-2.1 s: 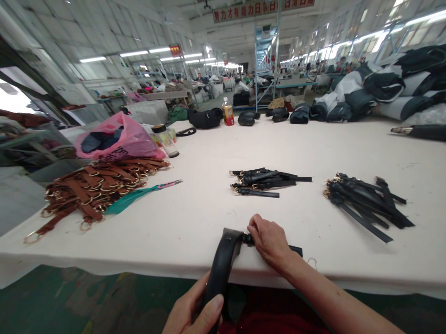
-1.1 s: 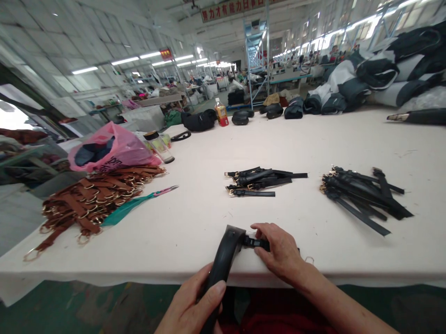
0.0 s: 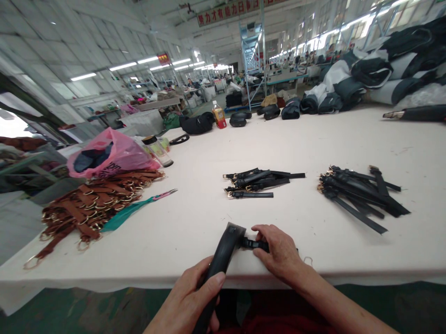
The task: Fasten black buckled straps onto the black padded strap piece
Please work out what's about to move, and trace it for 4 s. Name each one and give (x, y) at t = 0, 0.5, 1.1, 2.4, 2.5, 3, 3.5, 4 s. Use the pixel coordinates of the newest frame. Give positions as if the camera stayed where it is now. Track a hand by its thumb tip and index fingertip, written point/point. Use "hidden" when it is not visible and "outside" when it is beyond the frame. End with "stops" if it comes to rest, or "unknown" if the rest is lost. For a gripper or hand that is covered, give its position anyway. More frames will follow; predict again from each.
black curved handheld piece (trimmer-like): (220, 262) (222, 266) (216, 263) (207, 280) (208, 280) (206, 284) (204, 286) (213, 280)
left hand: (227, 269)/(227, 263) (221, 282)/(221, 270) (222, 269)/(224, 267) (207, 294)/(211, 283) (207, 294)/(212, 283) (206, 302)/(216, 288) (205, 301)/(217, 291) (214, 297)/(220, 283)
right hand: (261, 251)/(252, 231) (261, 251)/(253, 235) (261, 251)/(255, 234) (260, 252)/(256, 242) (257, 253)/(253, 241) (240, 237)/(243, 243) (242, 234)/(247, 242) (238, 232)/(241, 238)

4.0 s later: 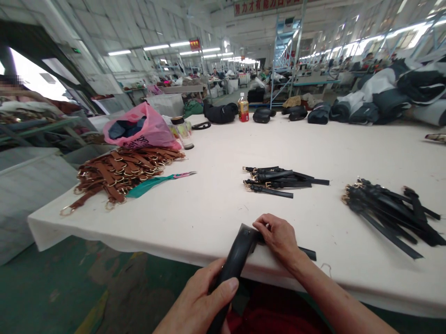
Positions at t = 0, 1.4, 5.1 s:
black curved handheld piece (trimmer-like): (235, 261) (236, 258) (318, 293)
black strap with gold buckle: (283, 245) (280, 244) (386, 241)
left hand: (238, 276)/(239, 266) (242, 269)/(242, 262) (317, 326)/(323, 319)
right hand: (257, 223)/(257, 229) (275, 247)/(273, 243) (373, 239)/(374, 235)

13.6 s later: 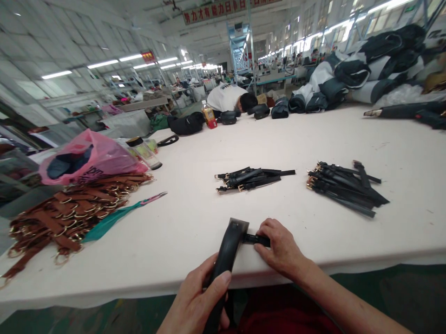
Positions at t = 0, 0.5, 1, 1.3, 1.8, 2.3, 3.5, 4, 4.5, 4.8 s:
black curved handheld piece (trimmer-like): (226, 256) (228, 254) (222, 258) (217, 262) (215, 268) (212, 274) hidden (215, 266) (215, 267) (210, 263)
right hand: (259, 245)/(259, 242) (258, 245)/(258, 241) (256, 241)/(255, 240) (258, 242)/(255, 240) (253, 248)/(251, 248) (245, 245)/(245, 248) (241, 229)/(242, 232) (252, 248)/(245, 238) (251, 248)/(248, 245) (250, 247)/(248, 244)

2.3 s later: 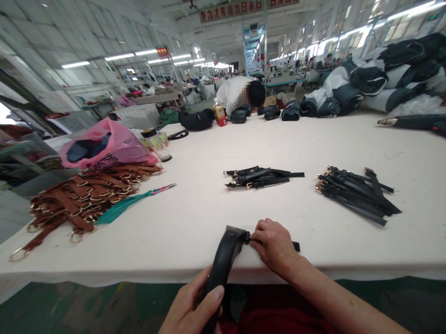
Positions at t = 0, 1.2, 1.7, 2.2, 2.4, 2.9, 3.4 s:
black curved handheld piece (trimmer-like): (222, 263) hidden (225, 256) (225, 257) (221, 252) (224, 259) (222, 267)
right hand: (252, 240)/(252, 243) (250, 224)/(250, 228) (259, 243)/(253, 233) (258, 243)/(255, 241) stops

